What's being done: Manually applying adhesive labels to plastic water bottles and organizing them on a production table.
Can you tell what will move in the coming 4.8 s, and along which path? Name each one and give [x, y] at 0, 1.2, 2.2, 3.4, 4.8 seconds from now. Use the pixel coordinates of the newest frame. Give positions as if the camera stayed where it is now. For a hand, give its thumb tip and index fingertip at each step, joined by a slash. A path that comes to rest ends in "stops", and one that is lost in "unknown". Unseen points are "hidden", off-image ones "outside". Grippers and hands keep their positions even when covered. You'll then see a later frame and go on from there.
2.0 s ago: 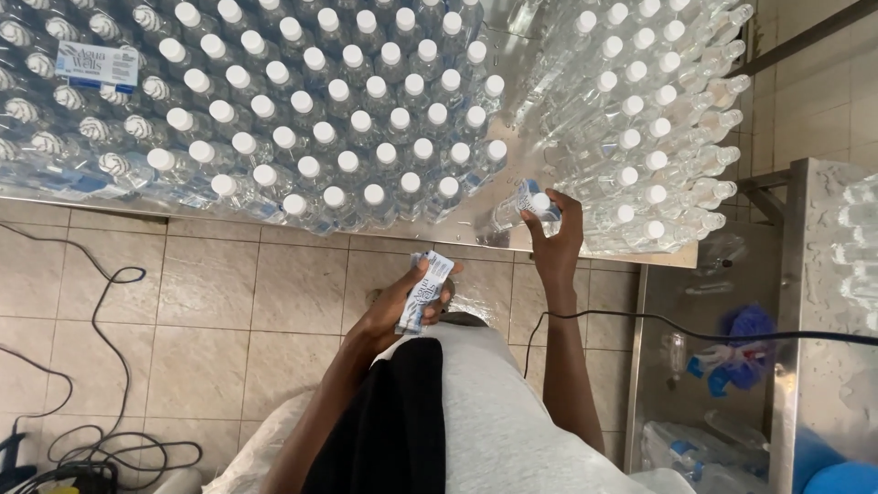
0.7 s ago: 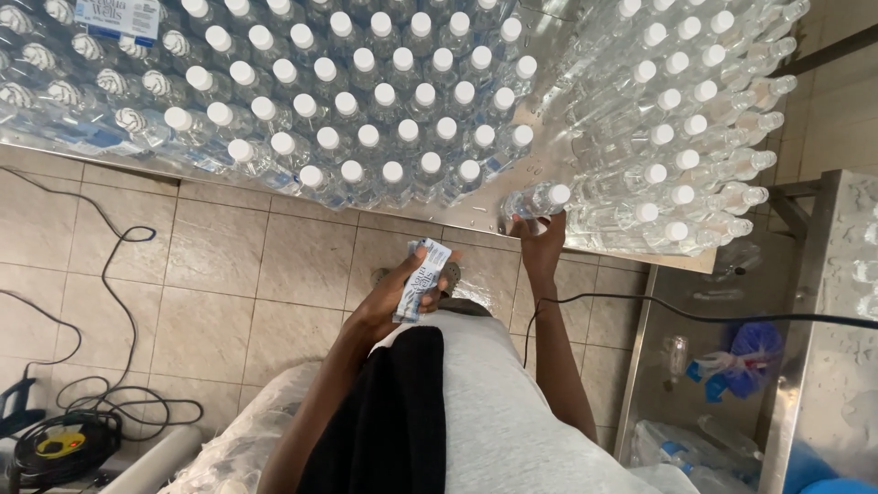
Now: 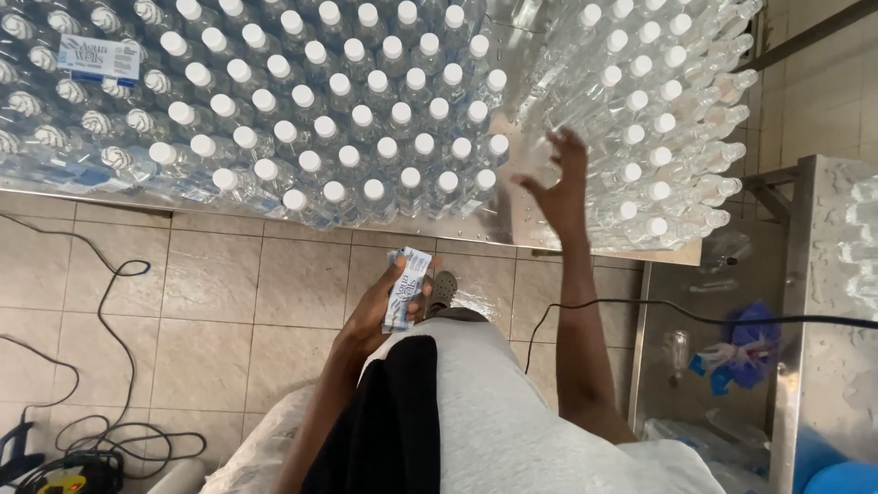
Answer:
stack of blue and white labels: [406, 290] [439, 281] [447, 277] [438, 290] [399, 296]
clear water bottle with white cap: [545, 162] [524, 211] stops
blue and white label: hidden hidden hidden [539, 207] [512, 216]
left hand: [400, 257]/[436, 268] [435, 242]/[470, 268] [445, 244]/[483, 260] [437, 256]/[471, 277] [390, 263]/[423, 282]
right hand: [507, 176]/[547, 131] [511, 217]/[537, 178] [527, 211]/[545, 193] [552, 214]/[558, 201] [496, 230]/[519, 210]

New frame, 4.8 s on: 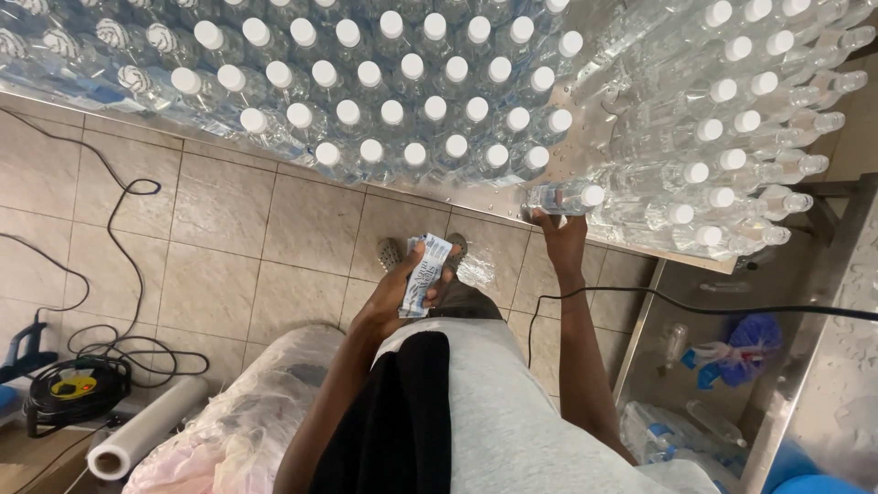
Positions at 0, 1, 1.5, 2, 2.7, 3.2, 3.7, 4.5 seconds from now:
stack of blue and white labels: [425, 274] [400, 273] [388, 274] [431, 251] [520, 185] [539, 190] [512, 181] [493, 167]
clear water bottle with white cap: [562, 198] [472, 206] [463, 187] stops
clear water bottle with white cap: hidden hidden hidden outside [602, 115] [623, 112] stops
blue and white label: [549, 199] [467, 209] hidden hidden hidden hidden hidden hidden
blue and white label: hidden hidden hidden hidden hidden hidden [632, 113] [605, 126]
left hand: [420, 239]/[452, 263] [398, 239]/[433, 253] [387, 243]/[424, 252] [426, 215]/[466, 223] [519, 142]/[557, 169] [554, 142]/[566, 186] [528, 139]/[549, 181] [499, 123]/[530, 162]
right hand: [529, 211]/[558, 193] [454, 219]/[493, 191] [484, 212]/[529, 187] [637, 3]/outside [582, 129]/[616, 99] [545, 182]/[563, 149] [653, 109]/[667, 104] [584, 142]/[639, 119]

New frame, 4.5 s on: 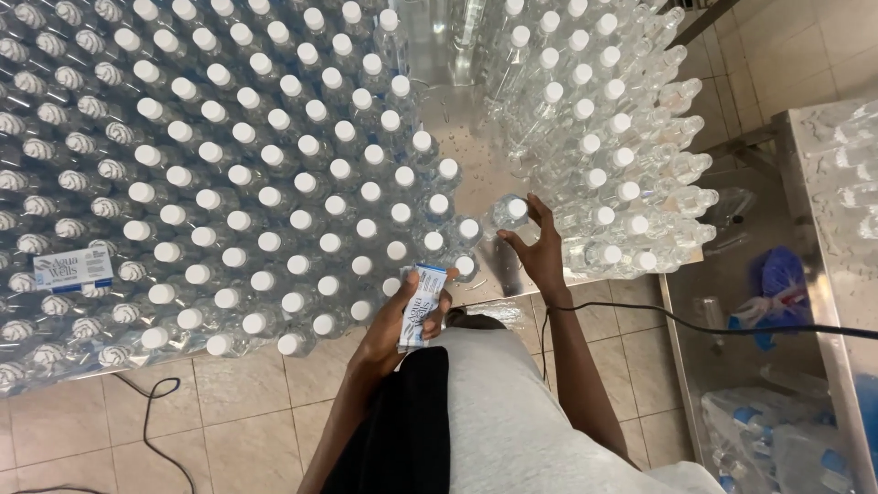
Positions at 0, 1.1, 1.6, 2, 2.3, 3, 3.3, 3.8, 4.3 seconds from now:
stack of blue and white labels: [421, 306] [401, 311] [372, 335] [373, 325] [384, 317] [437, 299] [452, 303] [426, 312] [418, 310]
clear water bottle with white cap: [506, 215] [495, 198] [441, 76] [393, 37] stops
clear water bottle with white cap: hidden hidden hidden [473, 53] [501, 58] [504, 211] stops
blue and white label: [509, 213] [486, 206] [437, 104] hidden hidden hidden hidden hidden hidden
blue and white label: hidden hidden hidden hidden hidden hidden hidden [468, 258] [506, 206]
left hand: [408, 272]/[452, 284] [387, 278]/[431, 275] [349, 309]/[391, 288] [350, 296]/[391, 278] [364, 289]/[405, 271] [439, 264]/[476, 270] [450, 269]/[462, 293] [416, 271]/[457, 307] [406, 275]/[450, 282]
right hand: [498, 233]/[534, 195] [482, 220]/[502, 200] [433, 116]/[449, 78] [482, 65]/[471, 25] [514, 75]/[498, 29] [505, 231]/[500, 182] [468, 290]/[465, 244] [481, 248]/[483, 229] [528, 218]/[531, 205]

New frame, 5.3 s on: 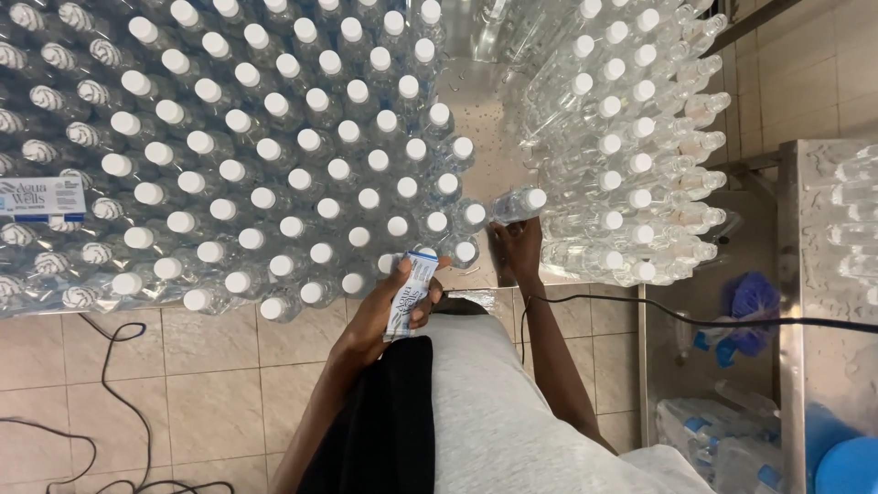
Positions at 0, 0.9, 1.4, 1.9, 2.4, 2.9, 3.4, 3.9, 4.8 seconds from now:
stack of blue and white labels: [412, 292] [373, 315] [392, 311] [429, 298] [446, 304] [438, 298] [440, 295] [424, 293] [410, 299]
clear water bottle with white cap: [514, 207] [455, 89] stops
clear water bottle with white cap: hidden hidden [546, 99] [513, 207] [514, 213] [514, 213] [514, 213] [509, 212] [485, 184]
blue and white label: hidden hidden hidden hidden [470, 270] [523, 208] [519, 204] [502, 215] hidden
left hand: [401, 259]/[443, 263] [355, 286]/[400, 267] [377, 279]/[423, 268] [420, 259]/[463, 279] [448, 271]/[474, 299] [437, 261]/[469, 288] [441, 258]/[469, 286] [417, 258]/[456, 269] [401, 264]/[440, 276]
right hand: [490, 226]/[519, 204] [463, 117]/[466, 78] [550, 132]/[538, 76] [506, 231]/[498, 185] [467, 267]/[466, 252] [538, 205]/[542, 193] [504, 225]/[542, 200] [478, 230]/[505, 210] [528, 149]/[537, 116]

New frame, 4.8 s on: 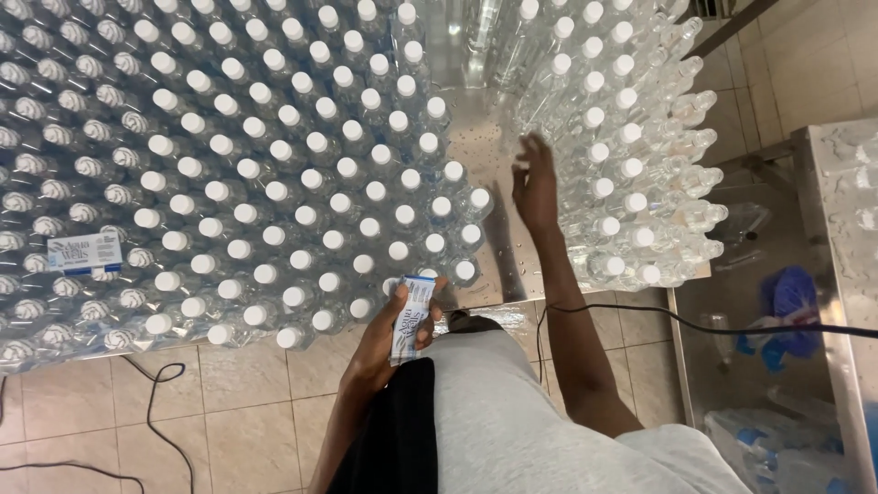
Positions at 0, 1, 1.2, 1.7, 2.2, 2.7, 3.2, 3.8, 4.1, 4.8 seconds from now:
stack of blue and white labels: [410, 320] [415, 308] [425, 302] [445, 318] [446, 310] [445, 311] [431, 315] [427, 314] [410, 311] [409, 318]
clear water bottle with white cap: hidden [520, 215] [524, 220] [515, 222] [515, 222] [515, 222] [516, 221] [516, 228] [503, 283] [459, 297]
blue and white label: hidden hidden hidden [460, 285] [526, 214] [525, 212] [512, 224] [509, 233] [495, 282] hidden
left hand: [398, 287]/[439, 296] [402, 270]/[442, 290] [416, 262]/[454, 287] [448, 272]/[478, 303] [442, 273]/[476, 292] [442, 274]/[476, 298] [427, 277]/[463, 300] [421, 277]/[455, 305] [399, 277]/[441, 287] [396, 282]/[441, 291]
right hand: [519, 165]/[523, 134] [506, 234]/[526, 197] [510, 239]/[545, 187] [465, 283]/[464, 266] [542, 202]/[547, 194] [513, 233]/[541, 208] [496, 239]/[527, 206] [501, 246]/[526, 220] [500, 305]/[515, 263] [503, 280]/[504, 250]

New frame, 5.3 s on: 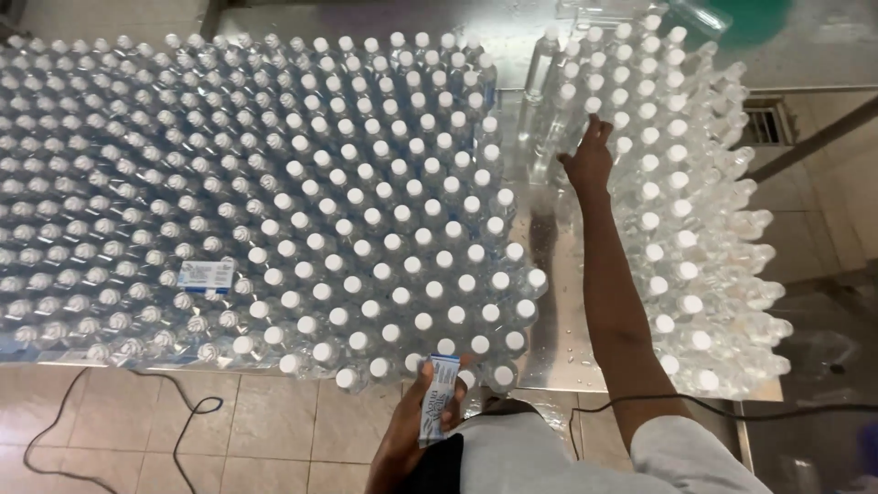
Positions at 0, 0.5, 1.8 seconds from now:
stack of blue and white labels: [439, 398] [471, 371] [470, 384]
clear water bottle with white cap: [579, 141] [570, 223] [576, 317]
left hand: [426, 363]/[469, 357] [466, 338]/[506, 343] [468, 348]/[503, 370]
right hand: [557, 154]/[591, 115] [563, 235]/[575, 208] [607, 305]/[613, 295]

